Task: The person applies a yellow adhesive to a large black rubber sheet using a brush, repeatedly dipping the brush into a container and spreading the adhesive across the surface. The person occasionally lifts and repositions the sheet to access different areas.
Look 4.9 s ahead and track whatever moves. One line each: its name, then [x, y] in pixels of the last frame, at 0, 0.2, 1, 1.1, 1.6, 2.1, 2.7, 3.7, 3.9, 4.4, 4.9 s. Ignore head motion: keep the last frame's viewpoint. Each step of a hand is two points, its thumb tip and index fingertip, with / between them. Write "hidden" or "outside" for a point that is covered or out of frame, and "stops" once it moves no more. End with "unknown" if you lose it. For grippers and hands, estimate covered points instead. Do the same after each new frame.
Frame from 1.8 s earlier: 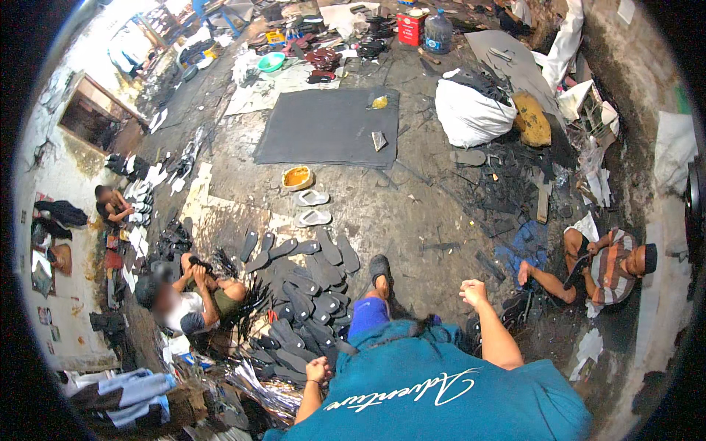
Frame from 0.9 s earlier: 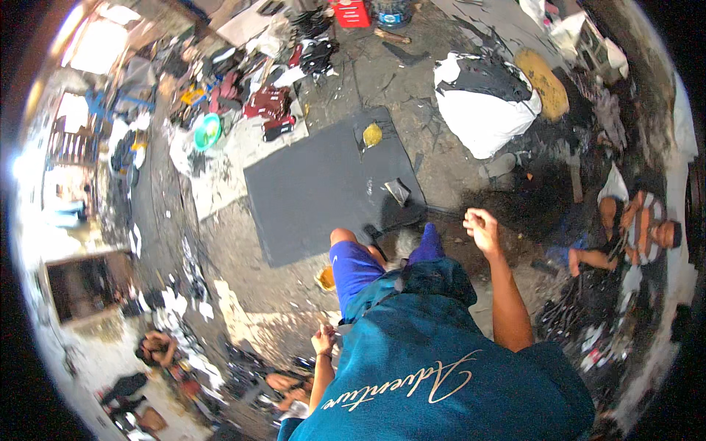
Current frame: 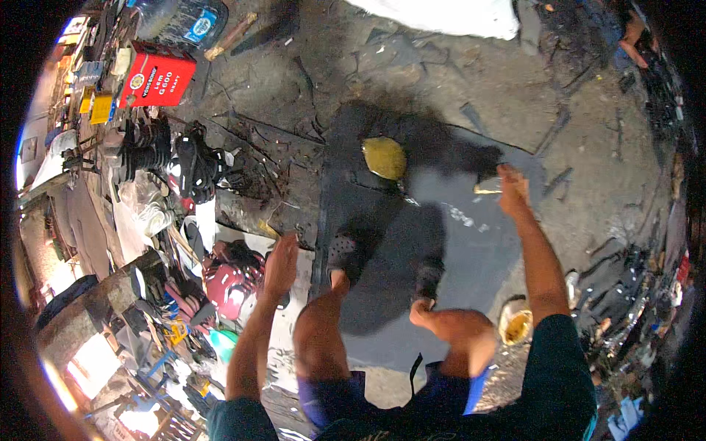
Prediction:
flat glue spreader (brush): [493, 184] [473, 192] [433, 174] [435, 176] [417, 157] [378, 183] [490, 275] [504, 244] [515, 205] [529, 163] [488, 219]
thin black rubber strip: [270, 128] [270, 128] [282, 163] [280, 162] [218, 113] stops
left hand: [293, 250]/[293, 241] [292, 176]/[297, 159] [272, 172]/[268, 161] [272, 174]/[264, 167] [204, 160]/[189, 140] [297, 242]/[297, 230] [301, 185]/[304, 180] [390, 73]/[379, 58] [383, 71]/[373, 57] [390, 75]/[380, 60] [389, 73]/[378, 57]
right hand: [500, 196]/[497, 173] [493, 196]/[491, 182] [461, 174]/[454, 163] [462, 189]/[457, 169] [430, 164]/[435, 148] [393, 179]/[385, 174] [489, 283]/[489, 268] [499, 245]/[497, 252] [508, 208]/[506, 216] [519, 172]/[523, 174] [486, 234]/[483, 218]

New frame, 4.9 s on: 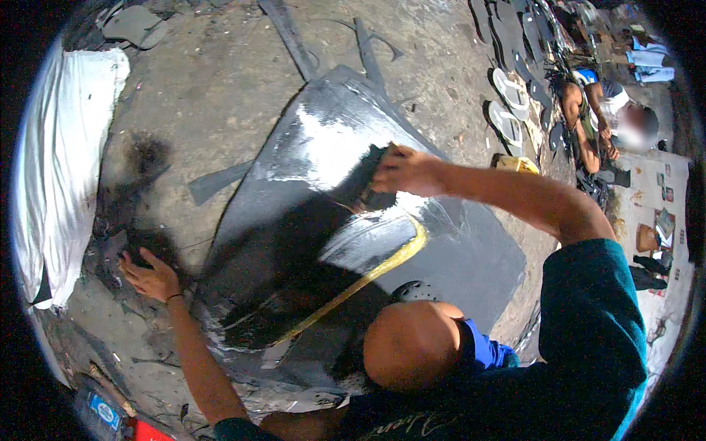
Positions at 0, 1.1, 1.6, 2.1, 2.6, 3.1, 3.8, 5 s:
flat glue spreader (brush): [378, 187] [446, 205] [314, 106] [432, 219] [360, 182] [267, 164] [386, 194] [215, 214]
left hand: [143, 247]/[123, 252] [151, 261]/[129, 252] [167, 261]/[132, 251] [152, 256]/[125, 252] [163, 313]/[159, 307] [274, 380]/[269, 375] [261, 382]/[256, 374] [250, 374]/[251, 371]
right hand: [398, 189]/[374, 185] [451, 206]/[454, 205] [329, 127]/[330, 120] [454, 221]/[437, 213] [352, 190]/[362, 177] [275, 188]/[278, 170] [420, 205]/[396, 192] [228, 224]/[234, 208]

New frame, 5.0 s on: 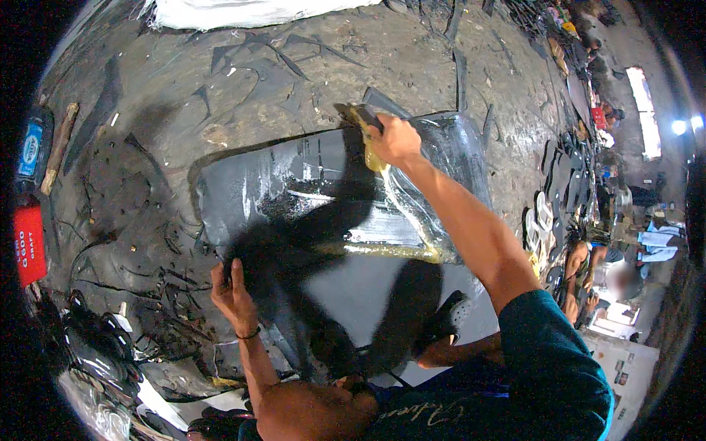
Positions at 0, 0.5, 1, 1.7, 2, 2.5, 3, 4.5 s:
flat glue spreader (brush): [361, 119] [369, 156] [159, 273] [229, 193] [326, 202] [440, 229] [417, 232] [450, 280]
left hand: [235, 263]/[233, 265] [231, 256]/[235, 260] [239, 267]/[237, 262] [262, 296]/[251, 291] [259, 304]/[246, 298] [240, 306]/[225, 297] [260, 318]/[247, 311] [272, 358]/[260, 349]
right hand: [366, 131]/[373, 129] [374, 165]/[382, 161] [204, 247]/[180, 239] [257, 200]/[231, 199] [343, 188]/[322, 196] [462, 242]/[449, 229] [416, 230]/[422, 232] [464, 275]/[448, 279]

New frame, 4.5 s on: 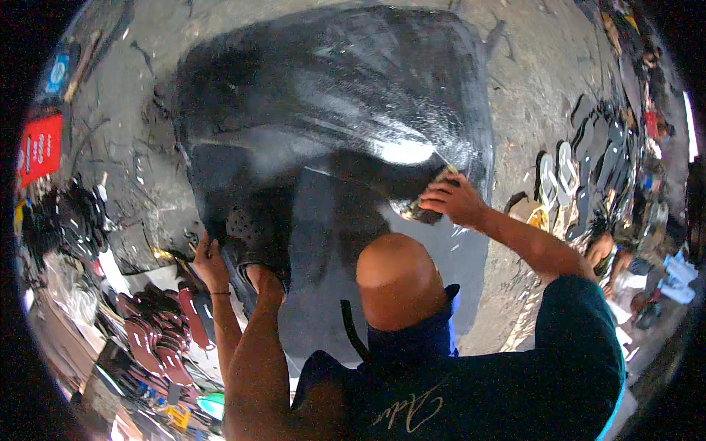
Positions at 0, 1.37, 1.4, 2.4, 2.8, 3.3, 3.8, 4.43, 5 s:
flat glue spreader (brush): [428, 203] [350, 152] [333, 142] [330, 202] [436, 259] [436, 327] [420, 332] [466, 320] [473, 262]
left hand: [216, 241]/[208, 230] [240, 272]/[229, 267] [242, 272]/[232, 267] [261, 296]/[255, 294] [242, 296]/[241, 295] [254, 266]/[250, 274] [275, 241]/[269, 247] [276, 238]/[269, 244] [258, 256]/[252, 262]
right hand: [447, 204]/[425, 201] [339, 177]/[352, 156] [324, 166]/[337, 148] [346, 190]/[328, 194] [446, 267]/[429, 261] [439, 336]/[435, 325] [413, 347]/[425, 341] [463, 323]/[460, 326] [472, 265]/[470, 268]

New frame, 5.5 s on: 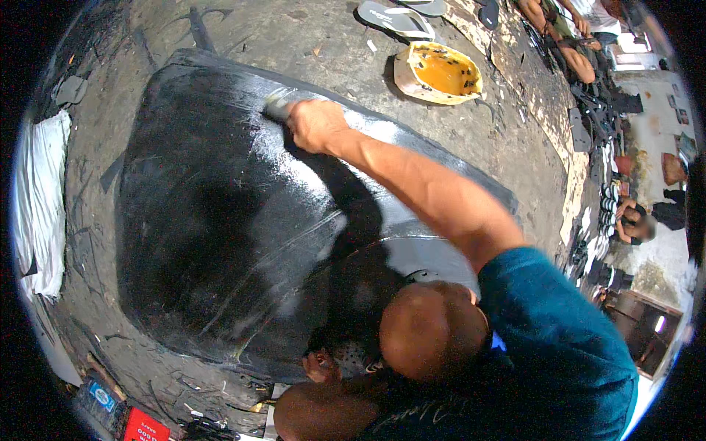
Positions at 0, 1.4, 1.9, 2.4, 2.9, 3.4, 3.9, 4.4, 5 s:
flat glue spreader (brush): [279, 109] [495, 210] [285, 211] [424, 217] [240, 306] [260, 368] [400, 246] [456, 213] [417, 233]
left hand: [317, 351]/[320, 358] [307, 355]/[301, 352] [345, 358]/[325, 353] [342, 357]/[325, 353] [347, 347]/[332, 343] [351, 343]/[342, 347] [342, 357]/[337, 357] [334, 368]/[328, 362] [369, 371]/[354, 382]
right hand: [302, 131]/[299, 125] [495, 215]/[497, 210] [320, 226]/[311, 218] [439, 222]/[432, 206] [250, 315]/[250, 301] [266, 349]/[262, 359] [410, 234]/[395, 249] [488, 211]/[466, 214] [418, 238]/[420, 222]

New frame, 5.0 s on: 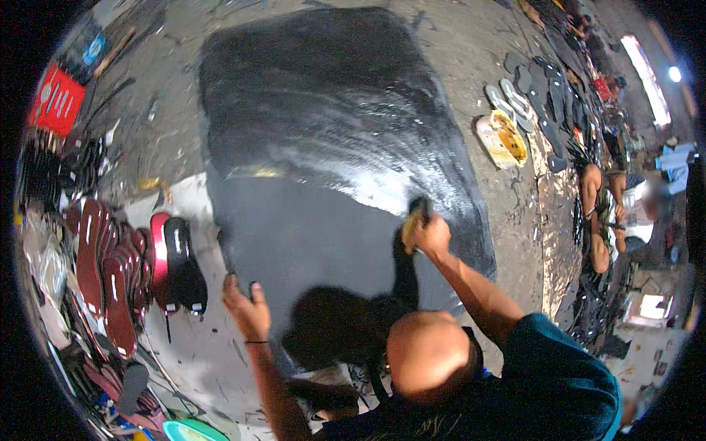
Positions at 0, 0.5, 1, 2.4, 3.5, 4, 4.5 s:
flat glue spreader (brush): [417, 220] [243, 156] [236, 190] [455, 288] [328, 141] [261, 260] [374, 188]
large black rubber sheet: [336, 182] [339, 181] [339, 180] [337, 185] [355, 173] [347, 165] [353, 181]
left hand: [255, 286]/[233, 274] [269, 295]/[255, 292] [288, 321]/[280, 325] [265, 296]/[253, 297] [288, 279]/[272, 274] [300, 289]/[292, 292] [299, 296]/[291, 304]
right hand: [415, 221]/[424, 217] [259, 165]/[258, 157] [257, 187]/[237, 196] [463, 287]/[462, 290] [330, 145]/[338, 143] [284, 235]/[268, 245] [388, 178]/[368, 183]

